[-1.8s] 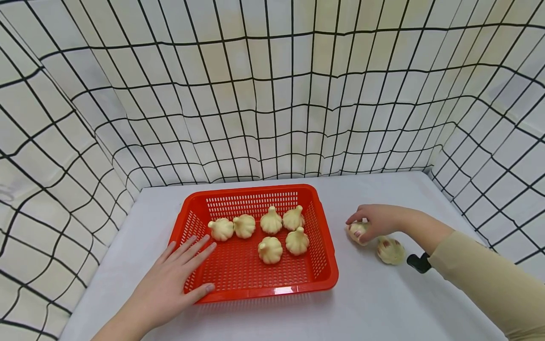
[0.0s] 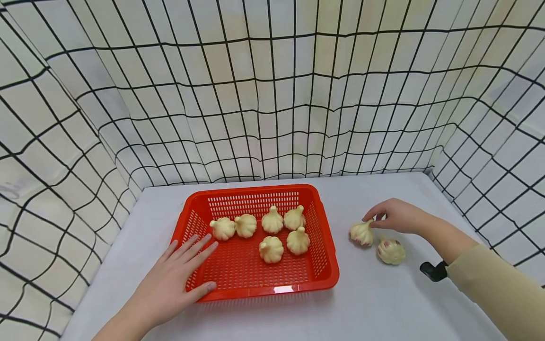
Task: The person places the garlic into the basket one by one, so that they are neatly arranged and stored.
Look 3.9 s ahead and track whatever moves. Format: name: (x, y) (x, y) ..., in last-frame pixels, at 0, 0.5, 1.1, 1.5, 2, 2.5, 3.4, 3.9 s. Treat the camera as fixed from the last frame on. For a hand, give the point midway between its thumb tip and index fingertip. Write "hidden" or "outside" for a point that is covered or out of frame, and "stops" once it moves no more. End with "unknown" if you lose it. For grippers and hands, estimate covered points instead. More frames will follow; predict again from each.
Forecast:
garlic bulb with purple marks: (361, 234) (357, 222) (344, 199) (313, 197) (280, 209) (252, 226) (249, 244) (250, 247)
right hand: (355, 225) (351, 213) (338, 189) (305, 187) (267, 199) (239, 216) (235, 234) (237, 236)

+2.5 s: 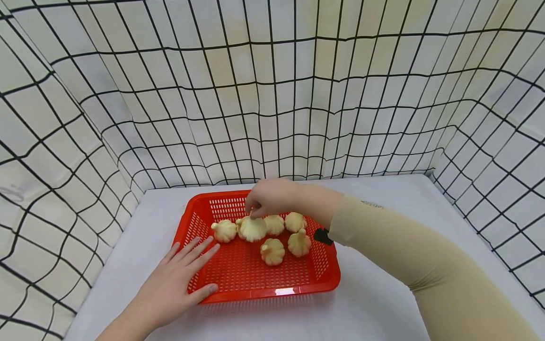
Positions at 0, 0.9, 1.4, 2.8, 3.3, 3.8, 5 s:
garlic bulb with purple marks: (253, 228) (250, 246) stops
garlic bulb with purple marks: (391, 254) (391, 254) (391, 254) (391, 254) (391, 254) (391, 254) (377, 247)
right hand: (240, 218) (237, 235) (239, 238) (292, 211) (327, 222) (360, 236) (360, 244)

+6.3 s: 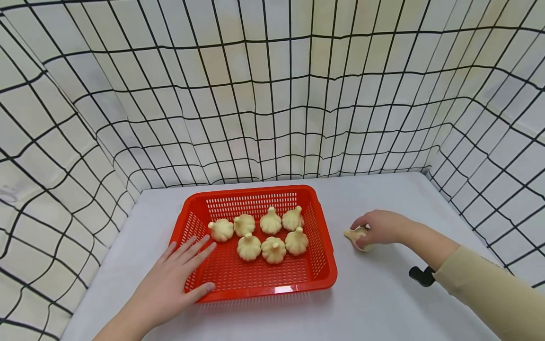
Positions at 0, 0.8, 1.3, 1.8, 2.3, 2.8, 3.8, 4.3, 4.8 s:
garlic bulb with purple marks: (360, 239) (356, 231) (356, 234) (357, 234) (353, 222) (339, 203) (262, 191) (229, 218) (221, 242)
left hand: (207, 263) (207, 263) (207, 263) (206, 263) (204, 263) (194, 269) stops
right hand: (342, 237) (336, 228) (344, 224) (348, 223) (346, 210) (333, 191) (253, 179) (217, 207) (208, 230)

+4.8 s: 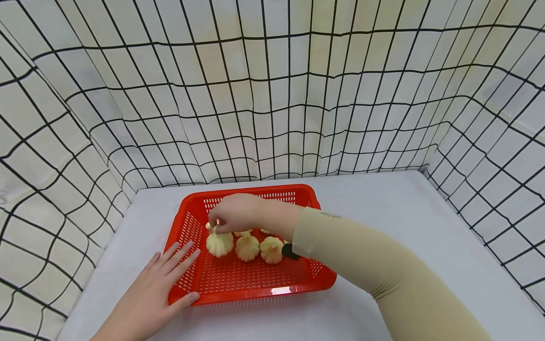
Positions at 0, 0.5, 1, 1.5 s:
right hand: (206, 231) (212, 240) (213, 241) (217, 224)

